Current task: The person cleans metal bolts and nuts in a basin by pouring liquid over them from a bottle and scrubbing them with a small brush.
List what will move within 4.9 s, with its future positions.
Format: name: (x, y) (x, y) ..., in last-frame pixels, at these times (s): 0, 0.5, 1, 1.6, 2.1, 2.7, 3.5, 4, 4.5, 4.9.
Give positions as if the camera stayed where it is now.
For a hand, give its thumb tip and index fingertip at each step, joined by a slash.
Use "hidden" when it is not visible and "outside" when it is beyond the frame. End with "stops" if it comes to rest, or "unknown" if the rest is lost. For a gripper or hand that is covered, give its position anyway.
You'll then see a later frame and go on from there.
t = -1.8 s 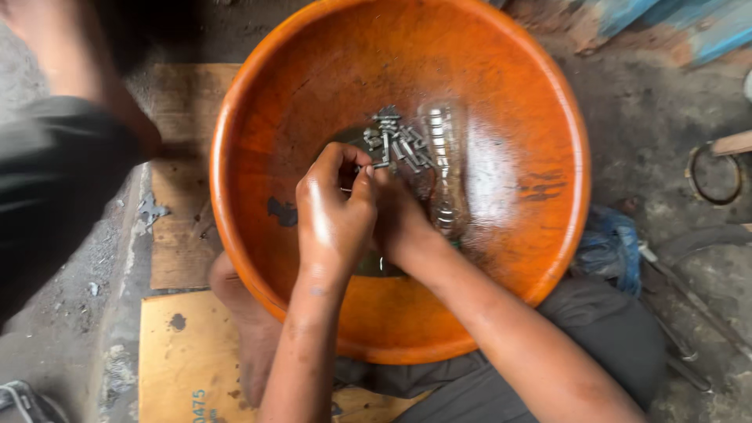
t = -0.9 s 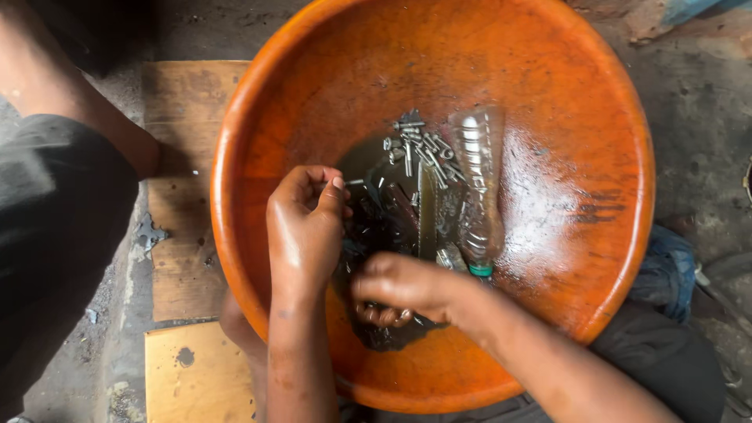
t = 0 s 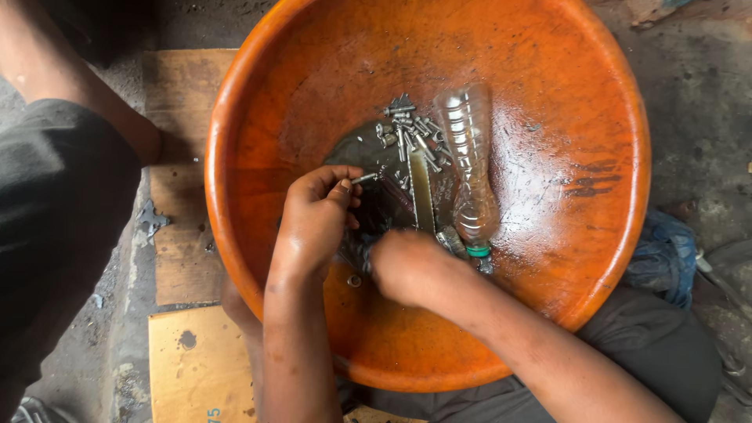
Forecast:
long steel bolt: (363, 179) (370, 204) (351, 188) hidden hidden hidden hidden hidden hidden hidden
flat serrated saw blade: (421, 193) (421, 193) (421, 193) (421, 193) (421, 193) (421, 193) (421, 193) (421, 193) (421, 193) (419, 209)
left hand: (351, 179)/(365, 175) (364, 192)/(375, 202) (339, 180)/(353, 184) (353, 180)/(366, 198) (353, 177)/(336, 205) (345, 169)/(357, 185) (443, 214)/(428, 228) outside (530, 222)/(526, 225) (451, 174)/(455, 177)
right hand: (390, 272)/(393, 271) (392, 188)/(384, 209) (386, 256)/(395, 254) (367, 204)/(354, 199) (384, 286)/(395, 284) (372, 185)/(349, 170) (435, 160)/(426, 158) (514, 161)/(504, 162) (508, 213)/(504, 192) (420, 277)/(442, 244)

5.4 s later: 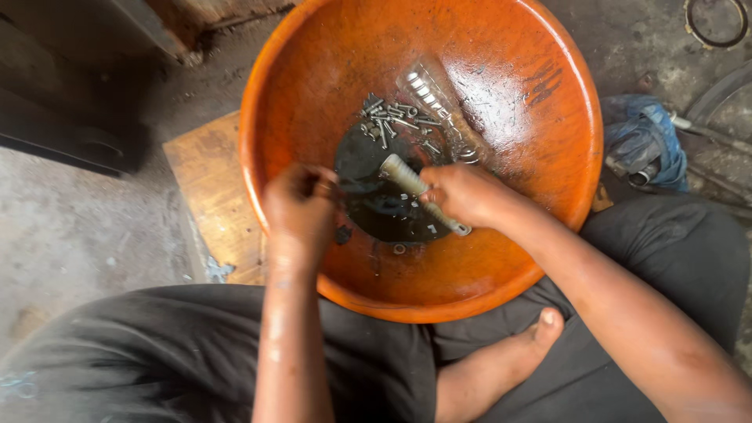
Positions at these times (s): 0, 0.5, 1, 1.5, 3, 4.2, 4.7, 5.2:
long steel bolt: hidden (323, 181) (352, 198) hidden hidden (357, 199) (352, 199) (357, 203)
flat serrated saw blade: (421, 192) (445, 208) (404, 237) (380, 164) (378, 193) stops
left hand: (333, 179)/(335, 179) (312, 177)/(314, 181) (338, 193)/(349, 197) (383, 195)/(394, 202) (368, 183)/(384, 187) (337, 175)/(369, 161) (326, 172)/(360, 163) (337, 179)/(369, 165)
right hand: (428, 196)/(438, 188) (414, 235)/(397, 228) (392, 235)/(392, 228) (393, 175)/(395, 167) (399, 174)/(385, 185) (394, 172)/(375, 189) (382, 266)/(390, 280) (380, 189)/(358, 194)

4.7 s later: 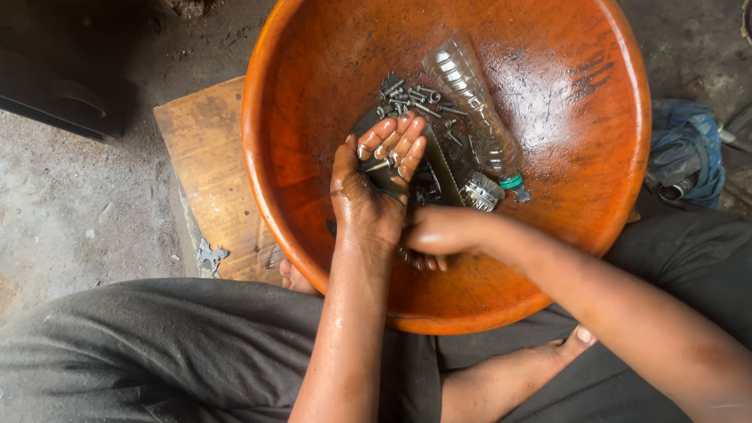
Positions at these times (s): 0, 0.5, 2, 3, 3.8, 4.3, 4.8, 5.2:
left hand: (349, 133)/(389, 126) (360, 142)/(399, 129) (345, 136)/(381, 120) (351, 144)/(387, 125) (358, 142)/(395, 123) (359, 138)/(399, 123) (372, 132)/(409, 124) (367, 132)/(407, 122)
right hand: (401, 241)/(408, 257) (420, 158)/(392, 162) (408, 218)/(429, 220) (423, 224)/(438, 220) (431, 186)/(413, 199) (400, 251)/(420, 272) (430, 136)/(399, 153) (482, 208)/(477, 181)

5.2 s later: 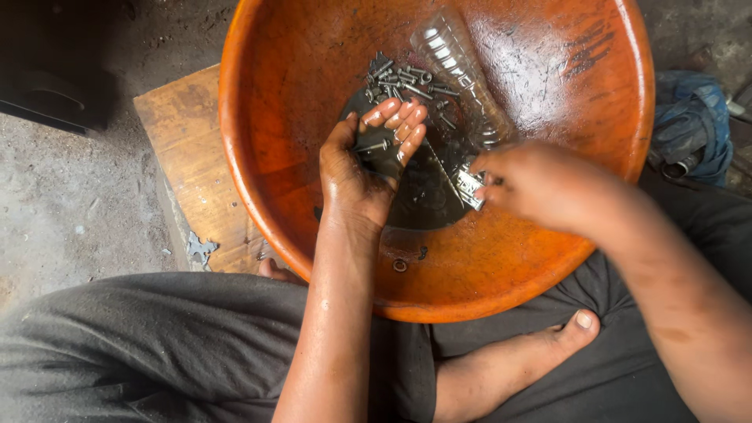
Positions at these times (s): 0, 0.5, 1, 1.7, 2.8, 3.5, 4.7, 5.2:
long steel bolt: (372, 147) (360, 146) (299, 138) (302, 139) (318, 141) (348, 135) (418, 125) (407, 119)
small maroon scrubber: hidden hidden hidden (418, 193) (414, 145) hidden (436, 124) (405, 121)
left hand: (352, 115)/(393, 102) (338, 118)/(381, 103) (266, 111)/(305, 87) (273, 112)/(311, 89) (292, 112)/(334, 93) (331, 111)/(363, 94) (425, 145)/(417, 132) (417, 154)/(402, 152)
right hand: (475, 188)/(469, 160) (426, 212)/(424, 194) (384, 197)/(372, 156) (417, 206)/(412, 186) (413, 174)/(411, 181) (406, 184)/(399, 177) (425, 121)/(409, 98) (416, 142)/(413, 118)

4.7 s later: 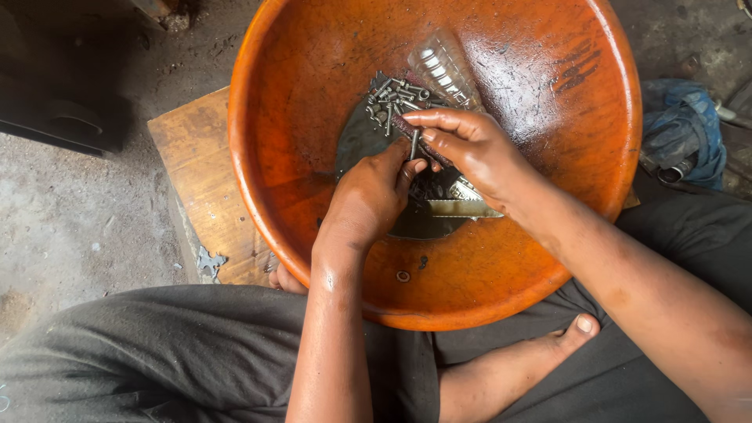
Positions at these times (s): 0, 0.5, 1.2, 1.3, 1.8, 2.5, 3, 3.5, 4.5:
long steel bolt: (415, 145) (405, 140) (411, 122) (411, 117) (422, 124) (419, 126) (435, 141) hidden hidden
small maroon scrubber: (432, 143) (404, 141) (411, 138) (414, 133) (415, 130) (429, 125) (440, 131) (439, 133) (432, 146)
left hand: (422, 164)/(414, 151) (415, 171)/(401, 170) (395, 127)/(391, 146) (395, 122)/(399, 142) (408, 129)/(408, 141) (407, 123)/(427, 139) (431, 132)/(426, 142) (428, 139)/(425, 153) (415, 125)/(426, 160)
right hand: (422, 140)/(407, 120) (414, 160)/(411, 139) (435, 159)/(404, 115) (431, 158)/(404, 113) (434, 149)/(408, 114) (424, 134)/(420, 118) (442, 142)/(436, 127) (430, 152)/(433, 134) (460, 147)/(449, 139)

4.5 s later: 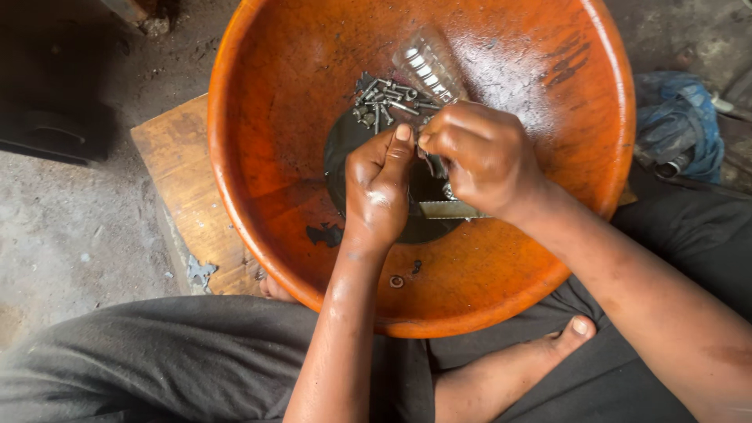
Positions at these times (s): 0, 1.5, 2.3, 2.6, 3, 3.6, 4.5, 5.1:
long steel bolt: hidden hidden hidden (435, 118) (438, 102) (435, 103) (442, 110) (434, 117)
small maroon scrubber: (423, 147) (450, 115) (452, 115) (435, 125) (438, 118) (437, 117) (438, 126) (425, 132)
left hand: (406, 126)/(418, 162) (442, 143)/(441, 150) (438, 139)/(437, 150) (434, 139)/(426, 151) (416, 128)/(424, 164) (430, 135)/(425, 121) (440, 138)/(443, 139) (426, 141)/(413, 150)
right hand: (453, 147)/(440, 140) (444, 120)/(444, 113) (442, 120)/(447, 109) (441, 130)/(440, 137) (449, 116)/(451, 121) (451, 116)/(454, 135) (443, 125)/(452, 133) (432, 132)/(443, 140)

